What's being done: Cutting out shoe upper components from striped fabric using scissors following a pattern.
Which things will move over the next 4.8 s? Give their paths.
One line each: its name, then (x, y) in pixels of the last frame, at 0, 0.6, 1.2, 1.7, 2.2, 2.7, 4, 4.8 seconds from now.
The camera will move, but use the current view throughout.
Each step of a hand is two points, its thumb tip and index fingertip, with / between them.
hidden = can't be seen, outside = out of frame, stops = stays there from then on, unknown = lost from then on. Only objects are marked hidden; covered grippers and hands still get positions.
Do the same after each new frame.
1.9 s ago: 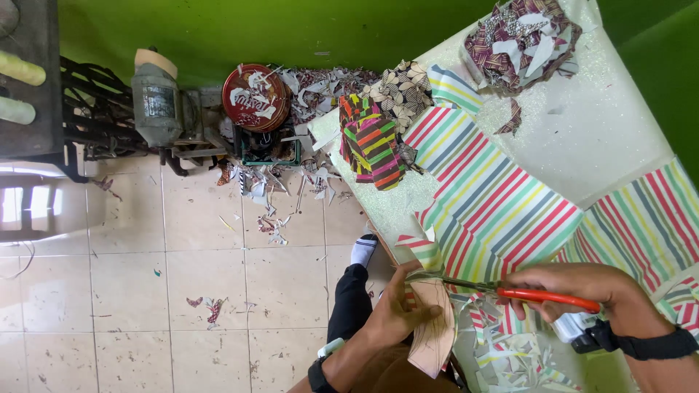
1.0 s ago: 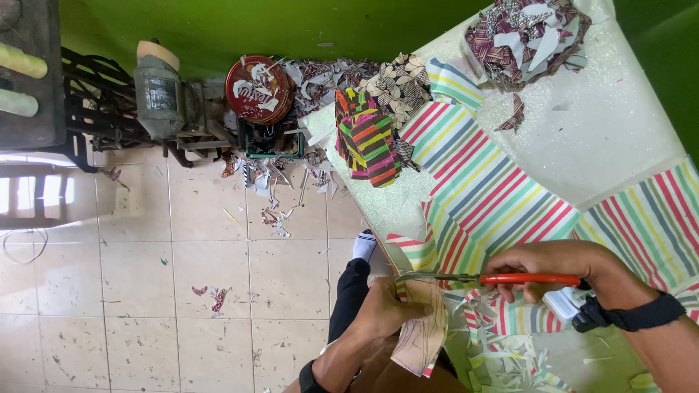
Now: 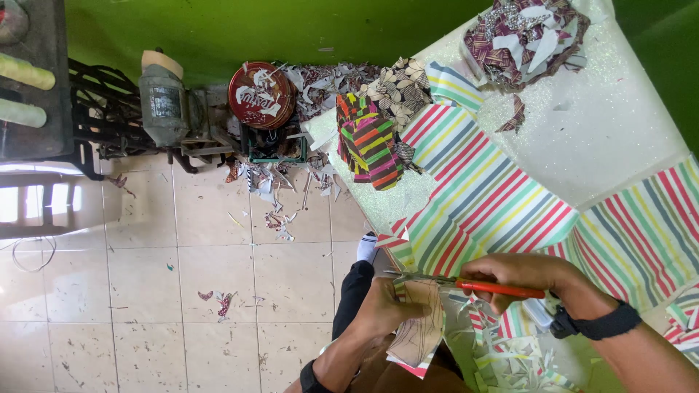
red and yellow handled scissors: (459, 283) (463, 290) (512, 331) outside outside outside outside outside
pink pattern with striped fabric piece: (418, 325) (417, 324) (477, 320) outside outside outside outside outside
left hand: (429, 310)/(430, 294) (432, 311)/(434, 292) (483, 304)/(490, 286) outside outside outside outside outside
right hand: (485, 318)/(472, 296) (497, 323)/(470, 303) (501, 347)/(505, 330) outside outside outside outside outside

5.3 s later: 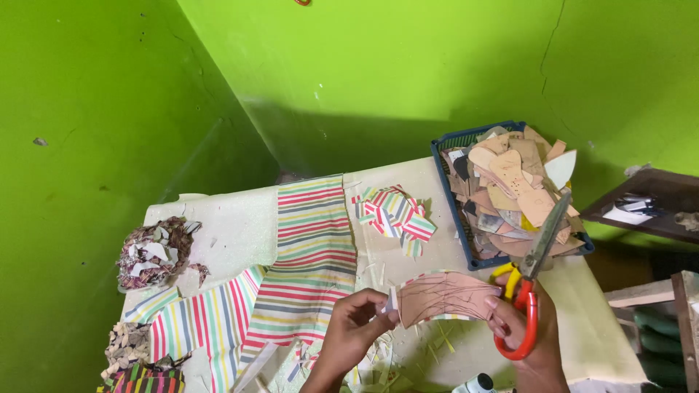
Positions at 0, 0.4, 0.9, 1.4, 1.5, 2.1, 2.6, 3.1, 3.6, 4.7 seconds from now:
red and yellow handled scissors: (528, 279) (532, 289) (530, 289) (543, 299) (545, 300) (545, 301) (529, 298) (488, 295) (471, 298) (425, 300)
pink pattern with striped fabric piece: (444, 296) (443, 305) (443, 298) (445, 299) (446, 300) (446, 299) (436, 312) (421, 321) (414, 320) (367, 288)
left hand: (395, 317)/(393, 311) (383, 326)/(377, 323) (390, 313)/(378, 314) (391, 315)/(396, 312) (390, 317)/(395, 310) (403, 322)/(392, 316) (405, 343)/(395, 275) (391, 368)/(416, 289) (401, 352)/(393, 279) (351, 292)/(358, 282)
right hand: (489, 301)/(500, 283) (491, 310)/(502, 290) (489, 305)/(505, 285) (496, 308)/(513, 291) (497, 309)/(515, 292) (498, 310)/(516, 293) (489, 310)/(505, 292) (462, 309)/(478, 291) (452, 311)/(468, 297) (401, 305)/(422, 296)

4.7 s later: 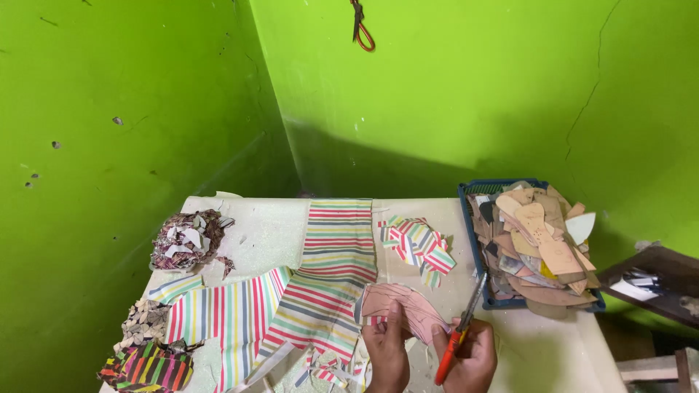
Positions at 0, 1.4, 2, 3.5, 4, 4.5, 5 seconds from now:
red and yellow handled scissors: (461, 327) outside (378, 386) (362, 375) (361, 383) outside outside
pink pattern with striped fabric piece: (406, 307) (317, 342) (317, 331) (310, 330) (314, 342) (310, 358) (309, 369)
left hand: (394, 306)/(400, 298) (316, 342)/(322, 332) (317, 330)/(321, 323) (310, 332)/(316, 326) (314, 344)/(319, 343) (310, 359)/(315, 356) (309, 368)/(316, 360)
right hand: (436, 329)/(458, 323) outside outside outside/(362, 381) outside outside outside

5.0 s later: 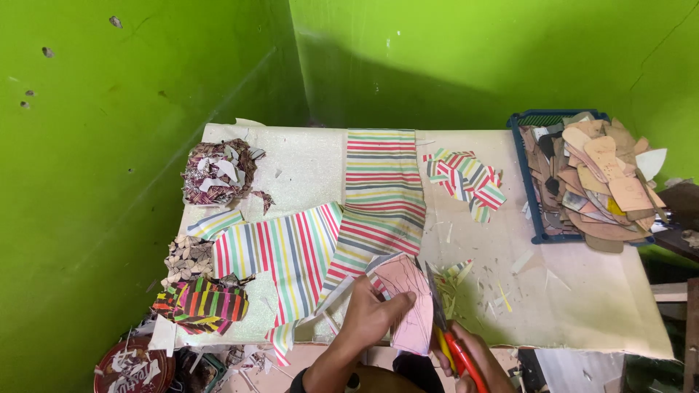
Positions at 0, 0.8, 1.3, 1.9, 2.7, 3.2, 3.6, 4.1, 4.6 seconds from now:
red and yellow handled scissors: (444, 327) (445, 331) (449, 332) (443, 331) (443, 320) (451, 316) (477, 309) (523, 307) (553, 304)
pink pattern with striped fabric piece: (408, 295) (412, 305) (410, 307) (410, 307) (411, 298) (419, 275) (452, 270) (503, 270) (532, 271)
left hand: (409, 294)/(413, 286) (415, 303)/(417, 290) (414, 308)/(418, 302) (412, 308)/(419, 298) (413, 299)/(419, 292) (421, 276)/(423, 263) (454, 271)/(455, 265) (506, 268)/(506, 263) (535, 267)/(533, 262)
right hand: (453, 365)/(433, 342) (460, 386)/(438, 347) (465, 387)/(436, 335) (443, 362)/(436, 339) (453, 370)/(443, 345) (451, 328)/(447, 322) (490, 324)/(466, 318) (556, 334)/(510, 323) (591, 349)/(528, 308)

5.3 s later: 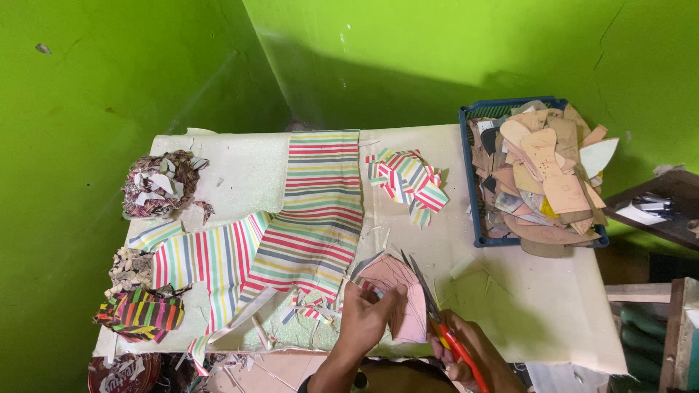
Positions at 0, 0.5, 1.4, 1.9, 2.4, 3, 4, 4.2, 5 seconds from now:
red and yellow handled scissors: (439, 321) (439, 315) (439, 332) hidden hidden (479, 320) (450, 282) (441, 274) (392, 285)
pink pattern with striped fabric piece: (400, 290) (397, 292) (400, 304) (403, 311) (405, 318) (410, 330) (383, 313) (367, 290) (325, 278)
left hand: (403, 288)/(402, 279) (400, 289)/(399, 280) (404, 302)/(406, 294) (409, 309)/(408, 296) (413, 318)/(411, 299) (420, 331)/(415, 323) (356, 296)/(370, 301) (316, 289)/(346, 275) (348, 287)/(350, 274)
right hand: (448, 371)/(427, 336) (450, 372)/(424, 314) (460, 389)/(428, 333) unknown

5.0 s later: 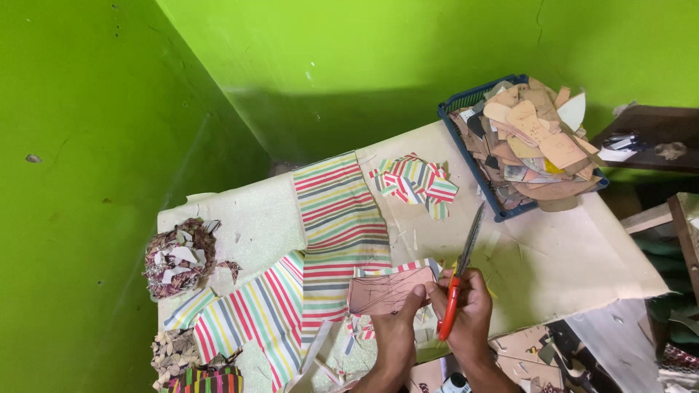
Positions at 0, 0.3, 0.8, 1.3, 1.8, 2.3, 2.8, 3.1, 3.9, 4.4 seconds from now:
red and yellow handled scissors: (457, 275) (470, 271) (498, 308) (515, 308) (526, 310) (517, 318) (515, 320) (509, 317) (529, 312) (569, 319)
pink pattern with striped fabric piece: (391, 289) (408, 289) (426, 287) (463, 287) (468, 290) (467, 301) (458, 310) (456, 306) (474, 305) (492, 310)
left hand: (419, 289)/(414, 278) (435, 288)/(433, 280) (454, 277)/(445, 267) (494, 279)/(489, 277) (501, 281)/(494, 283) (501, 293)/(496, 298) (488, 302)/(478, 298) (490, 301)/(478, 294) (503, 315)/(498, 306) (504, 320)/(502, 309)
right hand: (431, 285)/(446, 275) (451, 288)/(463, 275) (507, 339)/(487, 312) (522, 330)/(502, 318) (551, 344)/(506, 322) (522, 354)/(509, 339) (534, 365)/(504, 335) (534, 319)/(506, 334) (542, 332)/(545, 319) (576, 342)/(582, 331)

